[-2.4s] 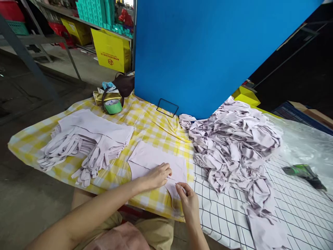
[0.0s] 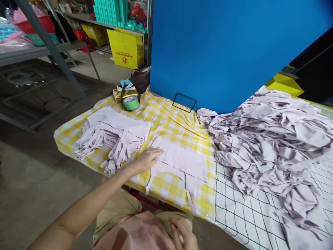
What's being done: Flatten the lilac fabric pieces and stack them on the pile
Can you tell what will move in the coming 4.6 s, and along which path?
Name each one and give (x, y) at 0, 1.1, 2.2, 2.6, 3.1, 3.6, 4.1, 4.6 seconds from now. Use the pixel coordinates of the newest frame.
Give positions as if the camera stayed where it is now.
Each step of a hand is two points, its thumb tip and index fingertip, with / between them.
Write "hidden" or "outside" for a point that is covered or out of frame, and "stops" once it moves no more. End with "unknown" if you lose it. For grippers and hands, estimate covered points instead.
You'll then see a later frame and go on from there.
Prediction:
left hand: (158, 158)/(166, 153) (158, 183)/(167, 184) (171, 160)/(175, 161) (174, 161)/(177, 164) (173, 161)/(174, 165) (170, 163)/(169, 168) (162, 164)/(165, 163) (165, 160)/(166, 161)
right hand: (168, 222)/(163, 215) (176, 184)/(163, 176) (177, 159)/(175, 157) (176, 161)/(174, 159) (175, 163)/(173, 159) (173, 162)/(170, 163) (173, 166)/(168, 165) (174, 161)/(167, 161)

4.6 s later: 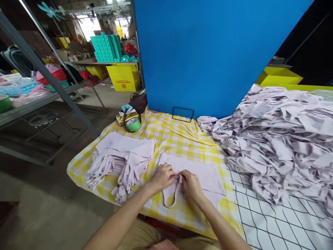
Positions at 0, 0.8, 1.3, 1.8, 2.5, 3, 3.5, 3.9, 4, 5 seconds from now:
left hand: (175, 177)/(176, 178) (175, 176)/(175, 178) (175, 175)/(174, 178) (170, 177)/(176, 179) (165, 169)/(172, 163) (173, 180)/(178, 169) (165, 171)/(167, 159) (167, 161)/(164, 160) (166, 160)/(164, 160) (180, 184)/(185, 171)
right hand: (184, 176)/(177, 178) (184, 176)/(177, 178) (179, 175)/(173, 176) (175, 189)/(170, 182) (194, 203)/(188, 194) (220, 170)/(218, 173) (213, 182)/(210, 172) (214, 172)/(215, 173) (215, 171)/(216, 173) (171, 220)/(165, 214)

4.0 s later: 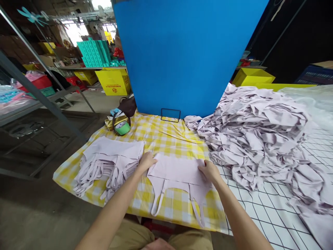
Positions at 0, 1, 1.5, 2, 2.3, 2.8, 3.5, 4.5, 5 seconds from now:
lilac fabric camisole piece: (177, 173) (178, 171) (177, 171) (180, 171) (178, 172) (176, 171) (109, 155) (113, 149) (113, 149)
left hand: (155, 160)/(153, 161) (168, 182)/(173, 169) (190, 191)/(197, 182) (173, 169)/(175, 158) (157, 155)/(153, 153) (151, 160)/(152, 159) (92, 140)/(92, 142) (105, 144)/(103, 134) (167, 168)/(171, 155)
right hand: (201, 166)/(201, 168) (160, 217)/(155, 212) (199, 224)/(198, 225) unknown

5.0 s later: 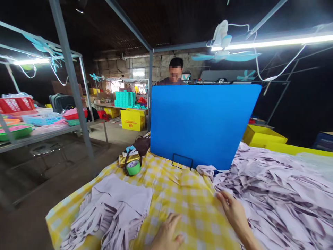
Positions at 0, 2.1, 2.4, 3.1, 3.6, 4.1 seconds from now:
lilac fabric camisole piece: hidden hidden hidden hidden (245, 186) outside
right hand: (217, 193)/(216, 199) (208, 197)/(211, 195) (217, 194)/(220, 192) (214, 195)/(216, 191) (250, 182)/(245, 181) unknown

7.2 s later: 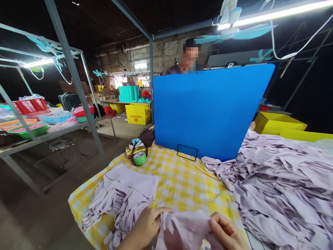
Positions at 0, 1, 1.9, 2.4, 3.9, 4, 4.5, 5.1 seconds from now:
lilac fabric camisole piece: (186, 231) (196, 235) (176, 234) (168, 230) (183, 247) outside outside (193, 248)
left hand: (165, 214)/(175, 214) (178, 232)/(185, 229) (176, 249)/outside (156, 182)/(150, 182) (175, 221)/(159, 226) (175, 221)/(160, 226) (174, 220)/(168, 219) (157, 208)/(162, 214)

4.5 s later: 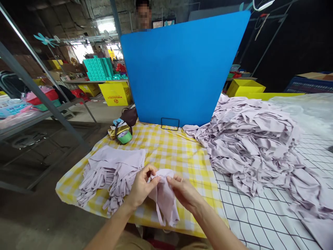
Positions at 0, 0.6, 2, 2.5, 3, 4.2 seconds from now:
lilac fabric camisole piece: (165, 194) (174, 190) (173, 172) (188, 179) (181, 197) (175, 180)
left hand: (159, 177)/(154, 177) (143, 172)/(149, 175) (134, 158)/(132, 159) (106, 168)/(105, 170) (148, 174)/(143, 173) (173, 188)/(176, 175)
right hand: (168, 177)/(166, 183) (179, 165)/(180, 174) (217, 151)/(218, 156) unknown

